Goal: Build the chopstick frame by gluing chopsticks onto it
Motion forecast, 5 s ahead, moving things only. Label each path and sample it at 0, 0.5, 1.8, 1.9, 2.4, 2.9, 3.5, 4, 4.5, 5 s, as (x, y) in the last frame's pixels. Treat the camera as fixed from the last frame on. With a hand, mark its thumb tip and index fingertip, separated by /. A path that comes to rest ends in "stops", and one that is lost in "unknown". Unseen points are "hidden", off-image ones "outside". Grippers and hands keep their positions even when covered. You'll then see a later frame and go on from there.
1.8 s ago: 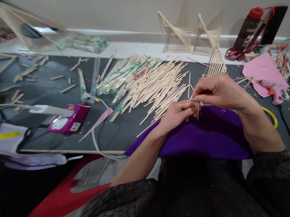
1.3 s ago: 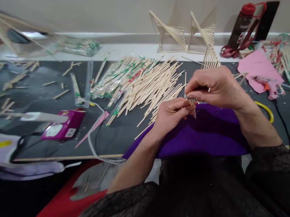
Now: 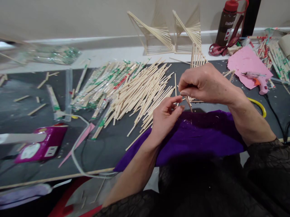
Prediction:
wooden chopstick: (189, 103) (186, 101) (185, 95) stops
wooden chopstick: (186, 101) (184, 100) (187, 97) (188, 99) (176, 96) hidden hidden hidden hidden hidden
left hand: (182, 107)/(183, 101) (186, 101)/(189, 103) (187, 103)/(192, 104) (188, 103)/(192, 104) (175, 101)/(179, 99) (156, 93)/(158, 94) (146, 85)/(148, 89) (158, 90)/(161, 92) (154, 89)/(156, 90) (166, 82)/(165, 84)

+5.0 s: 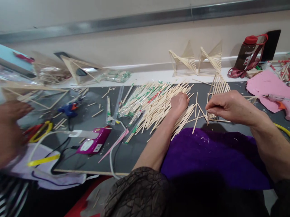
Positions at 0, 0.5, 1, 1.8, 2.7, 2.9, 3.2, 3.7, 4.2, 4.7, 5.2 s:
wooden chopstick: (208, 116) (208, 117) (209, 117) (207, 115) (206, 114) (206, 115) (205, 116) (204, 115) stops
wooden chopstick: hidden (179, 96) (194, 110) (202, 112) (203, 111) (204, 112) (204, 113) hidden hidden hidden hidden
left hand: (189, 99)/(187, 100) (177, 83)/(176, 86) (194, 108)/(192, 107) (203, 115)/(206, 114) (202, 114)/(206, 114) (202, 114)/(206, 114) (202, 115)/(207, 116) (166, 106)/(169, 105) (178, 115)/(181, 115) (175, 112)/(179, 111) (176, 113)/(178, 114)
right hand: (209, 110)/(209, 115) (209, 108)/(209, 114) (209, 107)/(206, 112) (208, 104)/(204, 109) (205, 104)/(202, 108) stops

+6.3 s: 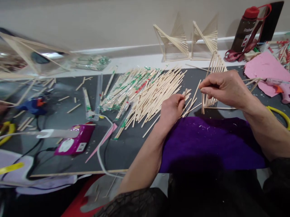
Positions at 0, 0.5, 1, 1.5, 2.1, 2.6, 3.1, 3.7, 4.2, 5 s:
wooden chopstick: (203, 102) (204, 103) (204, 103) (204, 101) (202, 103) (204, 102) (206, 103) (212, 102) (208, 102) (204, 102)
wooden chopstick: (185, 96) (196, 104) (200, 103) (202, 102) (203, 103) (199, 103) (198, 103) (193, 99) (188, 101) (180, 104)
left hand: (183, 101)/(185, 101) (197, 110)/(200, 109) (200, 110)/(202, 109) (201, 110)/(204, 110) (202, 109)/(204, 111) (199, 110)/(202, 109) (201, 109)/(202, 110) (198, 106)/(196, 105) (191, 97)/(189, 99) (182, 91)/(181, 95)
right hand: (202, 90)/(200, 95) (203, 90)/(199, 95) (202, 89)/(198, 94) (204, 88)/(200, 92) (203, 90)/(201, 94) (201, 89)/(197, 93) (201, 89)/(197, 94) (208, 82)/(203, 86) (207, 83)/(207, 86) (201, 86)/(203, 88)

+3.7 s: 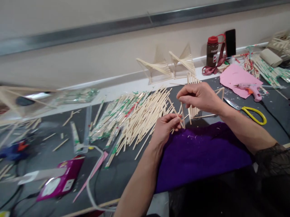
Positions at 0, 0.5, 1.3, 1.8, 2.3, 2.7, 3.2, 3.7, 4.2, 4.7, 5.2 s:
wooden chopstick: (188, 115) (186, 114) (184, 115) (190, 105) (217, 78) (207, 89) (205, 95) (204, 95) (203, 96) stops
wooden chopstick: (176, 113) (171, 117) (164, 121) hidden hidden hidden hidden hidden hidden hidden hidden
left hand: (181, 119)/(180, 118) (172, 112)/(173, 114) (163, 110)/(164, 113) (187, 115)/(189, 114) (204, 104)/(212, 114) (198, 104)/(213, 110) (199, 102)/(213, 109) (201, 105)/(213, 108) (203, 104)/(211, 110) (202, 106)/(212, 111) (203, 104)/(214, 111)
right hand: (181, 99)/(178, 103) (181, 100)/(182, 102) (178, 103)/(180, 104) (184, 92)/(184, 94) (218, 53)/(222, 58) (207, 74)/(210, 75) (205, 80)/(206, 80) (204, 81)/(206, 81) (205, 84)/(204, 85) (205, 86)/(203, 86) (205, 85)/(206, 87)

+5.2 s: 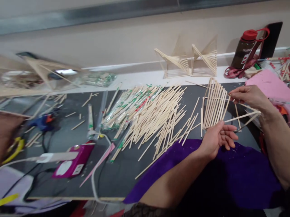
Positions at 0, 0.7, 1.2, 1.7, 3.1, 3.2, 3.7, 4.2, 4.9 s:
wooden chopstick: (226, 108) (237, 95) (235, 97) (236, 96) (234, 97) (233, 96) (234, 97) (236, 96) (234, 114)
pile of unwrapped chopsticks: (159, 116) (159, 116) (162, 115) (165, 116) (165, 117) (164, 117) (162, 118) stops
left hand: (222, 118)/(236, 131) (203, 123)/(206, 125) (192, 120)/(183, 110) (185, 117)/(179, 108) (177, 116)/(180, 113) (172, 112)/(174, 109) (174, 108)/(175, 109) (175, 105)/(177, 105) (190, 121)/(191, 125)
right hand: (230, 95)/(230, 96) (249, 85)/(250, 87) (244, 89)/(246, 89) (244, 88)/(245, 89) (242, 88)/(245, 90) (242, 89)/(243, 90) (241, 90)/(243, 91) (243, 88)/(246, 90) (248, 97)/(251, 101)

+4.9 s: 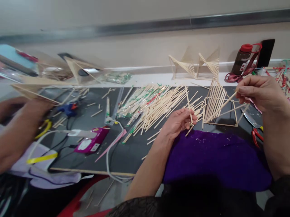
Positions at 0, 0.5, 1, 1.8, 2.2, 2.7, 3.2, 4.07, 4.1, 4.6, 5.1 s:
wooden chopstick: (225, 103) (213, 110) (205, 125) (207, 125) (207, 118) (205, 116) (206, 118) (203, 116) (203, 116) (209, 108) (229, 104)
wooden chopstick: (189, 106) (193, 108) (198, 110) (201, 119) (202, 117) (204, 114) (205, 115) (195, 105) (200, 107) (189, 109) hidden
pile of unwrapped chopsticks: (165, 111) (165, 111) (165, 111) (165, 111) (165, 111) (165, 111) (165, 111) (165, 111) (165, 111) (165, 113) (171, 113)
left hand: (192, 111)/(192, 115) (200, 123)/(197, 121) (203, 127)/(203, 127) (204, 134)/(204, 132) (205, 133)/(203, 132) (206, 130)/(204, 130) (207, 131)/(205, 130) (195, 117)/(192, 119) (199, 119)/(195, 122) (184, 112)/(184, 114) (219, 121)/(220, 120)
right hand: (235, 89)/(237, 93) (225, 97)/(226, 100) (212, 111)/(217, 113) (213, 108)/(216, 110) (210, 105)/(213, 109) (205, 107)/(203, 105) (205, 106)/(207, 107) (207, 105)/(203, 93) (208, 104)/(204, 93) (213, 100)/(210, 97) (242, 82)/(243, 79)

